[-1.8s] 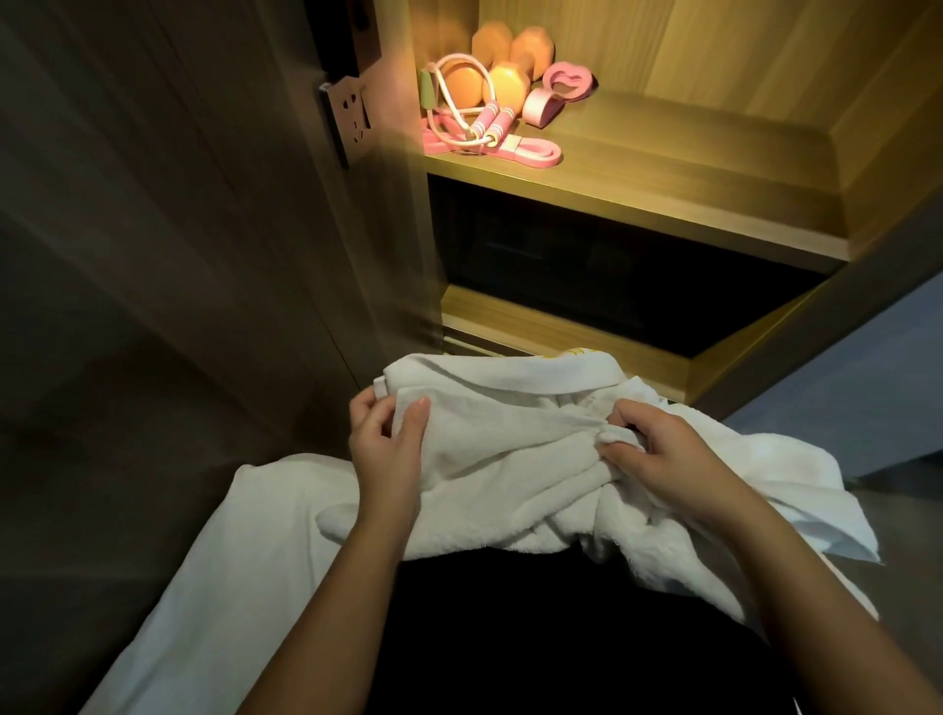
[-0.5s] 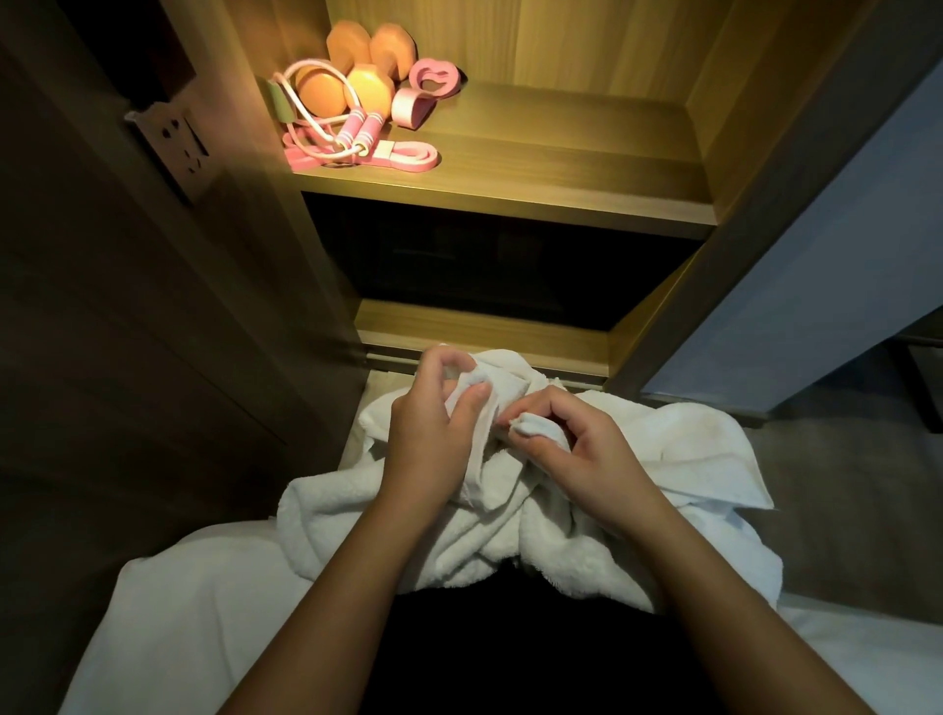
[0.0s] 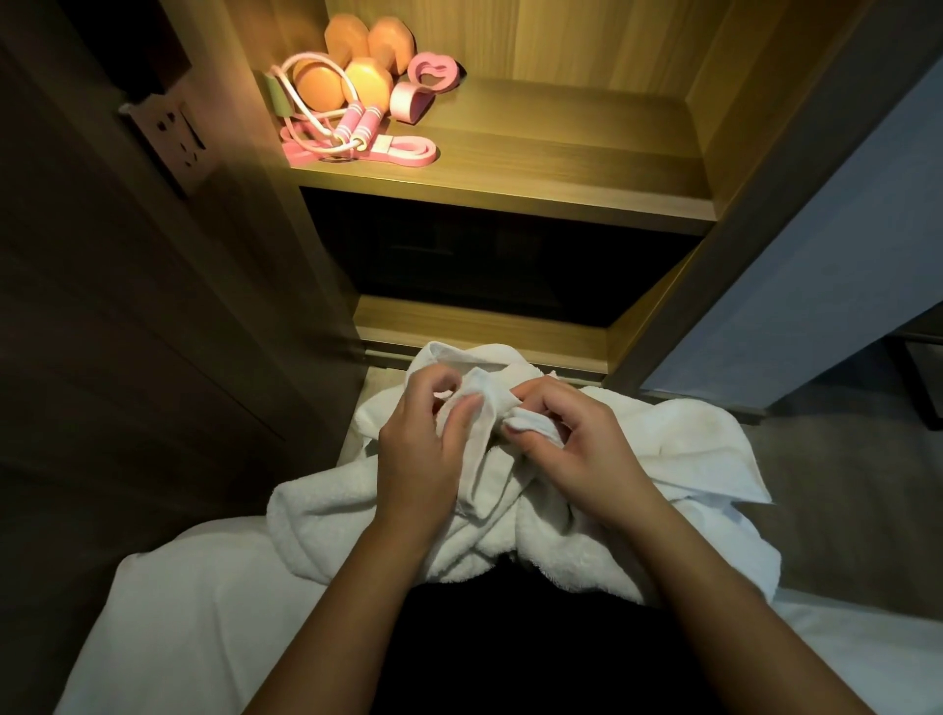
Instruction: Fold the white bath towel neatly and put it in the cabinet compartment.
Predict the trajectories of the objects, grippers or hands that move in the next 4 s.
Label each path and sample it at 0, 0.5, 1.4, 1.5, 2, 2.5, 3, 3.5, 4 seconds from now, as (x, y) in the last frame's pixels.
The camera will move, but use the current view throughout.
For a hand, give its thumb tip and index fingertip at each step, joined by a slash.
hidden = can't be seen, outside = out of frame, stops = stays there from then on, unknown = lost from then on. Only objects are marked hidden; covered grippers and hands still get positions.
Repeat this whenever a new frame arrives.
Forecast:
white bath towel with gold logo: (516, 484) (514, 487) (560, 328) (569, 254) (594, 179) (588, 313) (619, 309) (587, 306) (576, 317)
left hand: (471, 392)/(465, 375) (483, 394)/(480, 399) outside/(282, 17) outside outside outside (723, 51)/(739, 50) (667, 40)/(660, 59) outside/(601, 3)
right hand: (506, 428)/(514, 427) (504, 442)/(506, 439) outside outside outside outside (763, 58)/(747, 69) (701, 177)/(695, 168) (721, 31)/(719, 77)

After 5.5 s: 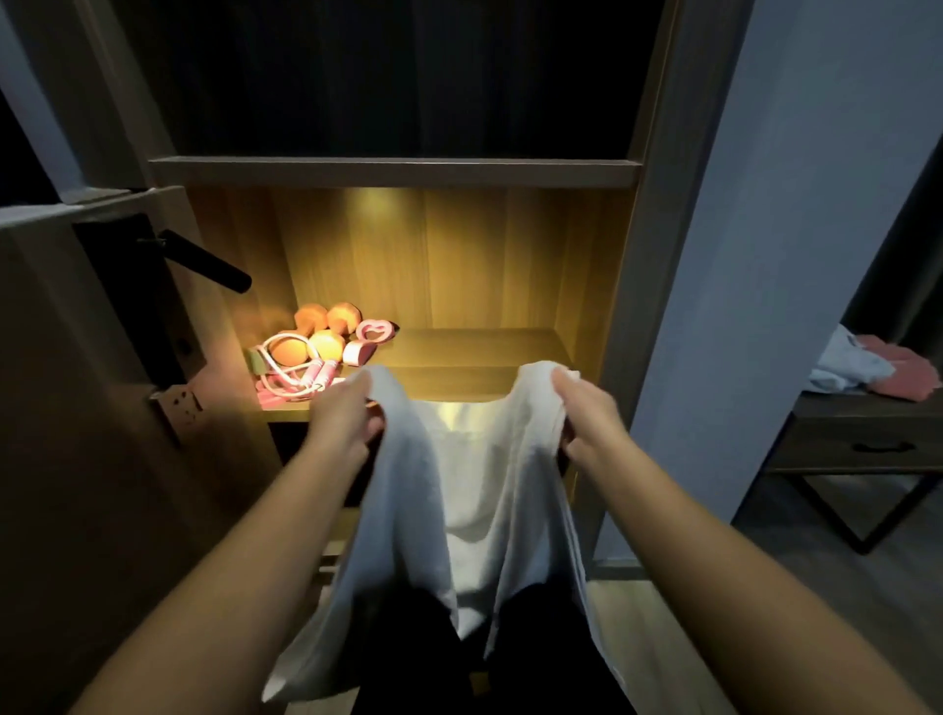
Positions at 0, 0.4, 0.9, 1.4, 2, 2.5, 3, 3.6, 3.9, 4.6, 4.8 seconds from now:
white bath towel with gold logo: (464, 501) (481, 534) (479, 540) (478, 474) (467, 285) (501, 239) (476, 427) (490, 711) stops
left hand: (369, 375)/(365, 369) (459, 449)/(468, 455) (468, 459)/(476, 461) (484, 348)/(483, 360) (508, 82)/(481, 97) (412, 17)/(408, 12) (457, 311)/(447, 309) (463, 639)/(449, 637) (438, 605)/(424, 584) (406, 661)/(399, 684) (405, 702)/(402, 668)
right hand: (549, 374)/(547, 380) (490, 445)/(483, 454) (478, 453)/(464, 449) (474, 352)/(458, 353) (525, 46)/(518, 43) outside (603, 227)/(575, 244) (561, 572)/(570, 580) (561, 570)/(575, 573) (572, 566)/(570, 565) (570, 567)/(568, 564)

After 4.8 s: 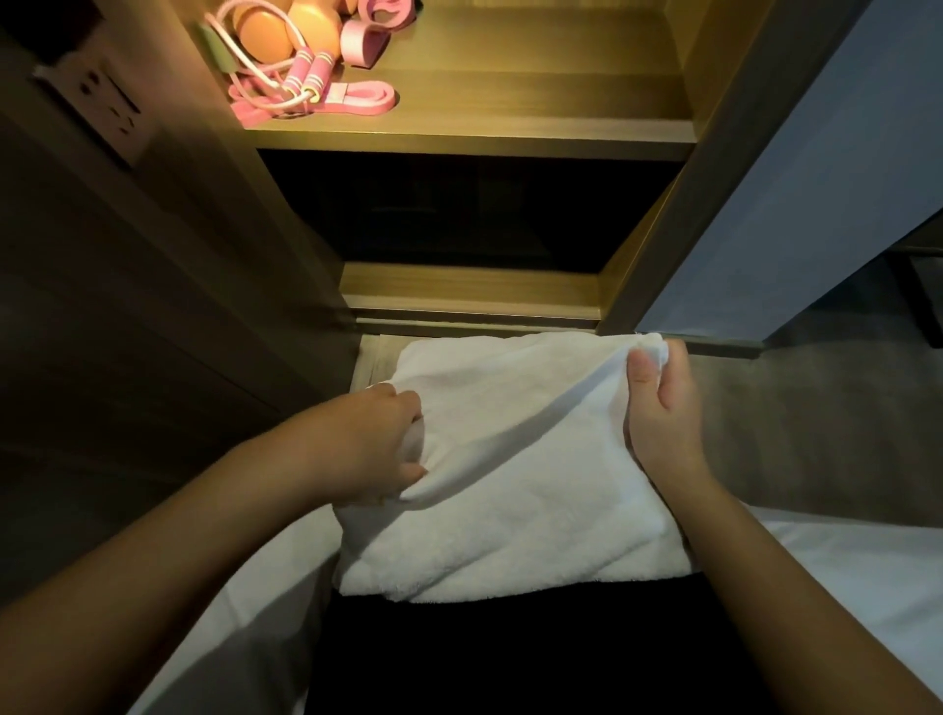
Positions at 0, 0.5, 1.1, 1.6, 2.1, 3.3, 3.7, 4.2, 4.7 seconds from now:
white bath towel with gold logo: (523, 472) (518, 468) (550, 209) (545, 166) (565, 179) (599, 178) (626, 186) (601, 30) (675, 44)
left hand: (430, 463)/(428, 432) (404, 429)/(383, 446) (290, 92)/(256, 104) outside (293, 216)/(294, 179) (364, 227)/(371, 177) (372, 250)/(407, 201) outside unknown
right hand: (637, 347)/(632, 343) (652, 352)/(641, 346) outside outside outside outside outside unknown

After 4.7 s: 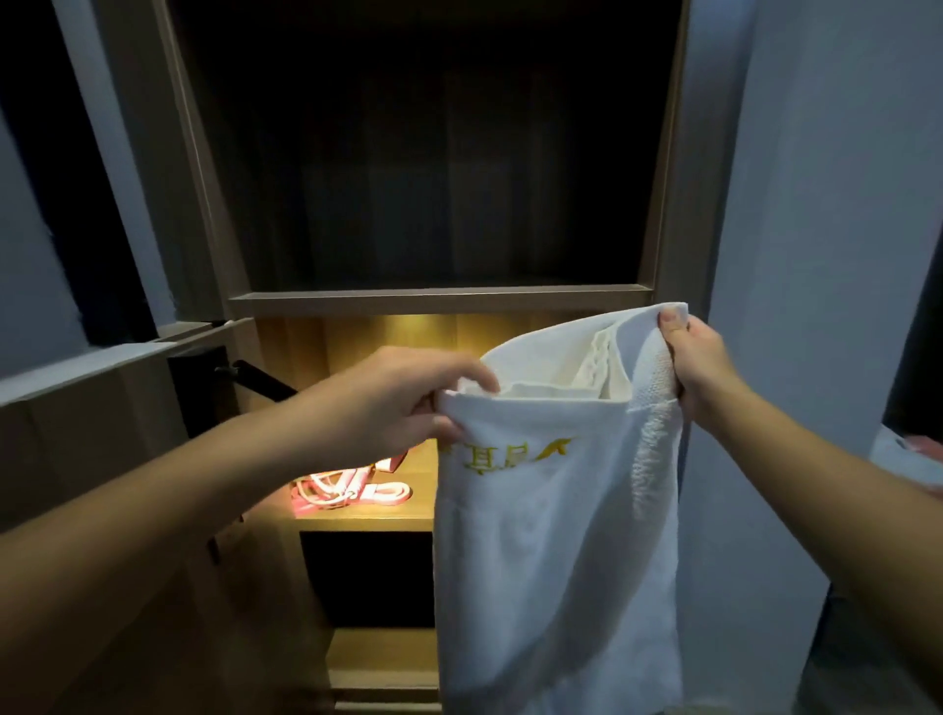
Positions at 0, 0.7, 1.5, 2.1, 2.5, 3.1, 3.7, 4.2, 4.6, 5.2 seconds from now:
white bath towel with gold logo: (563, 523) (553, 544) (554, 567) (543, 565) (537, 582) (533, 560) (503, 492) (483, 512) (501, 544) (493, 513)
left hand: (463, 432)/(499, 395) (417, 485)/(412, 472) (423, 509)/(426, 500) (393, 546)/(395, 545) (364, 517)/(387, 517) (375, 467)/(369, 458) (368, 368)/(360, 364) (351, 399)/(339, 394) (354, 437)/(358, 423) (357, 332)/(358, 349)
right hand: (664, 308)/(644, 324) (667, 335)/(651, 349) (659, 355)/(642, 365) (633, 379)/(618, 384) (650, 388)/(632, 390) (649, 347)/(637, 359) (628, 327)/(638, 345) (589, 371)/(594, 382) (599, 352)/(596, 361) (615, 328)/(615, 340)

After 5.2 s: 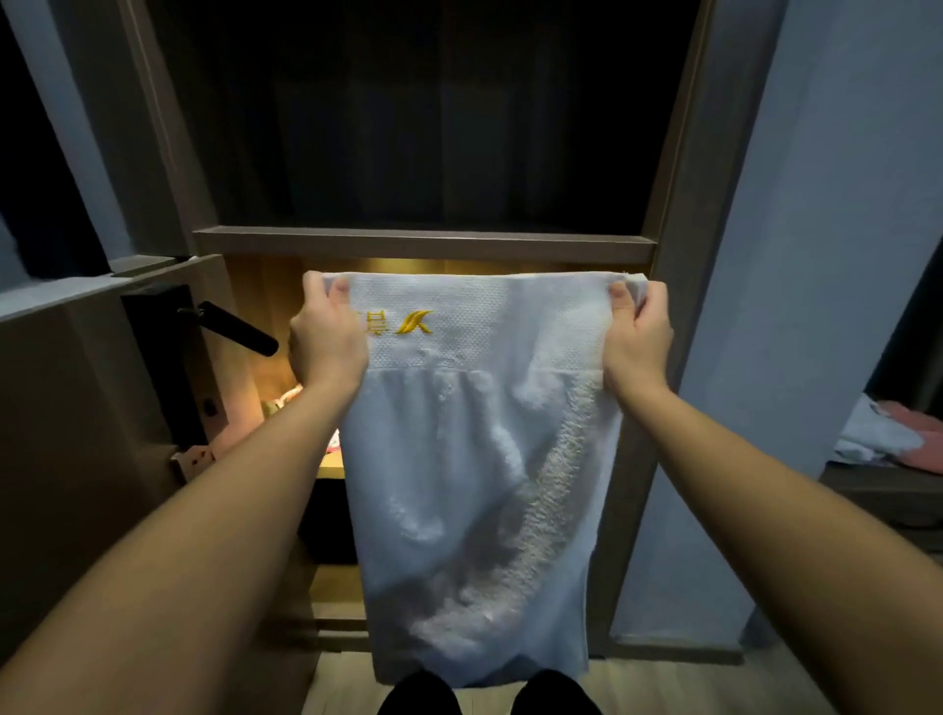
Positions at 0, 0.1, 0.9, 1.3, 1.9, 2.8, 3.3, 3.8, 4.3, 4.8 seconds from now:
white bath towel with gold logo: (479, 472) (480, 465) (498, 467) (477, 428) (506, 390) (489, 510) (492, 497) (494, 435) (505, 536) outside
left hand: (336, 275)/(337, 294) (338, 276)/(342, 294) (347, 290)/(351, 306) (362, 219)/(359, 259) (391, 233)/(392, 255) (364, 321)/(363, 341) (363, 353)/(358, 382) (368, 272)/(378, 292) (339, 397)/(359, 411) (109, 662)/(168, 676)
right hand: (619, 282)/(617, 296) (622, 278)/(618, 288) (635, 259)/(628, 281) (637, 232)/(631, 255) (630, 246)/(625, 258) (626, 327)/(630, 345) (610, 348)/(615, 363) (631, 281)/(631, 296) (675, 399)/(670, 406) outside/(900, 617)

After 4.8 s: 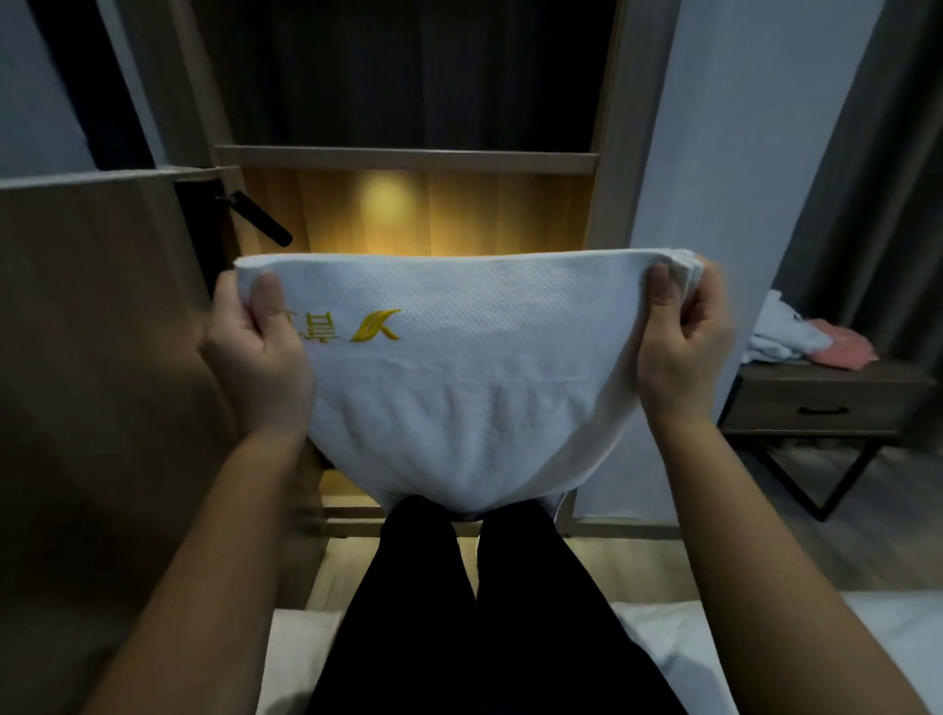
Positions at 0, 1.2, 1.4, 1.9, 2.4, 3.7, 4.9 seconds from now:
white bath towel with gold logo: (471, 383) (478, 530) (481, 561) (479, 555) (478, 577) (467, 529) (469, 434)
left hand: (255, 270)/(277, 299) (375, 405)/(373, 427) (381, 451)/(368, 475) (374, 445)/(372, 462) (377, 459)/(366, 483) (399, 446)/(391, 464) (416, 366)/(414, 371)
right hand: (663, 267)/(653, 275) (554, 407)/(555, 421) (541, 449)/(552, 465) (556, 448)/(565, 454) (545, 445)/(553, 462) (531, 450)/(540, 465) (541, 370)/(526, 376)

